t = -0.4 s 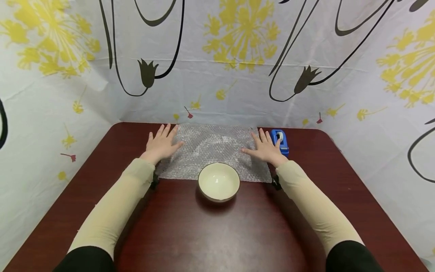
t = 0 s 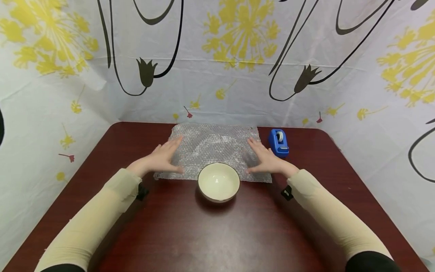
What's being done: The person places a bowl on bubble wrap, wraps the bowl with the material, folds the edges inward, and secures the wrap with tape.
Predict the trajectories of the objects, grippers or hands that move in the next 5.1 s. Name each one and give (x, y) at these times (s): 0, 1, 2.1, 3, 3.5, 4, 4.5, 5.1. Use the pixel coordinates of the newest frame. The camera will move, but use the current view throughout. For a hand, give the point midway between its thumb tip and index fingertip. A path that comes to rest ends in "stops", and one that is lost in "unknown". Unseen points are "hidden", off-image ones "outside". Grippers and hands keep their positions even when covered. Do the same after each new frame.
cream ceramic bowl: (219, 183) (219, 183) (218, 179) (221, 133) (223, 134) (221, 139) stops
left hand: (187, 153) (209, 179) (210, 177) (213, 132) (215, 133) (214, 139) (215, 143) (216, 145)
right hand: (250, 155) (235, 180) (235, 178) (234, 132) (234, 133) (233, 139) (239, 137) (256, 128)

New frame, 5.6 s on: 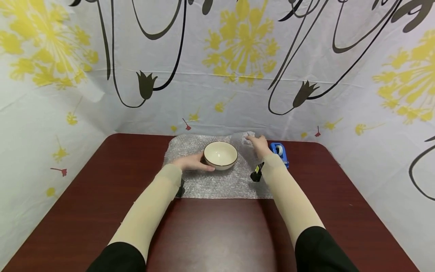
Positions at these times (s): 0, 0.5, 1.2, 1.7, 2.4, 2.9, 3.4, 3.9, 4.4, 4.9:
bubble wrap sheet: (217, 171) (218, 172) (217, 174) (213, 174) (211, 175) (212, 175) (211, 176) (212, 177) (210, 177) (208, 176)
left hand: (217, 159) (216, 159) (217, 160) (216, 159) (216, 151) (224, 173) (221, 174) stops
right hand: (259, 136) (249, 137) (228, 147) (226, 159) (222, 163) (222, 164) (237, 150) (255, 170) (248, 172) (243, 160)

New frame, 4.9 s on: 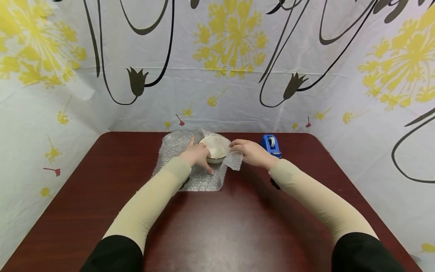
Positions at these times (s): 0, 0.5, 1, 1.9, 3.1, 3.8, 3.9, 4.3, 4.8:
bubble wrap sheet: (202, 166) (198, 165) (198, 165) (188, 158) (190, 156) (192, 162) stops
left hand: (215, 167) (213, 167) (213, 165) (230, 159) (232, 161) (192, 130) (187, 130) (179, 130) (177, 132)
right hand: (237, 152) (231, 146) (229, 146) (223, 143) (229, 159) stops

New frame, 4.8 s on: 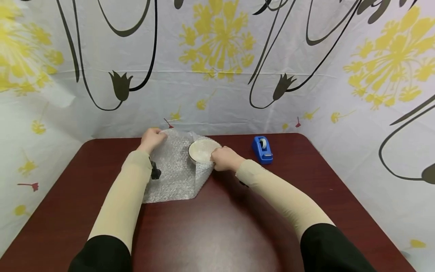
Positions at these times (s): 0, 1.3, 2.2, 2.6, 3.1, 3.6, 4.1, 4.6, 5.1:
bubble wrap sheet: (182, 165) (192, 168) (193, 168) (195, 168) (189, 167) (187, 167) (189, 168) (198, 161) (203, 154)
left hand: (166, 137) (206, 148) (207, 159) (208, 159) (196, 146) (162, 167) (178, 167) (195, 167) (200, 163)
right hand: (222, 165) (222, 165) (212, 161) (212, 165) stops

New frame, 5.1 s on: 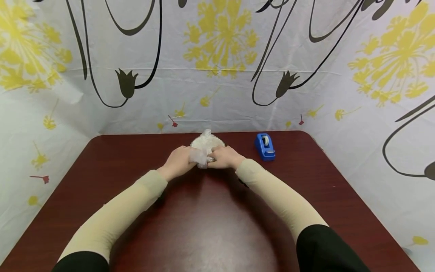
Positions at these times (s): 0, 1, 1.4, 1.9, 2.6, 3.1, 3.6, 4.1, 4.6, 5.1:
left hand: (203, 159) (203, 150) (208, 146) (216, 158) (210, 163) stops
right hand: (213, 163) (211, 156) (214, 156) (213, 156) (266, 140) (272, 149) (272, 148) (277, 148) (278, 152) (278, 153)

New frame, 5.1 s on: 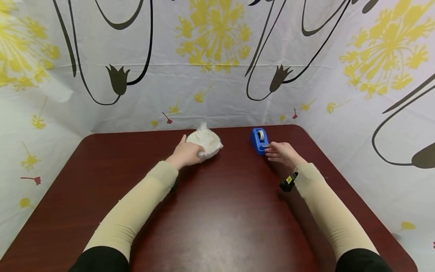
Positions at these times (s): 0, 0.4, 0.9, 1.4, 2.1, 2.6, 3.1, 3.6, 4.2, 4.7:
strip of clear tape: hidden (265, 146) (270, 154) (272, 155) (272, 155) (272, 154) (274, 153) (271, 142) (213, 130) (207, 140)
right hand: (273, 147) (277, 153) (278, 163) (278, 163) (280, 162) (282, 160) (284, 158) (278, 141) (215, 130) (214, 141)

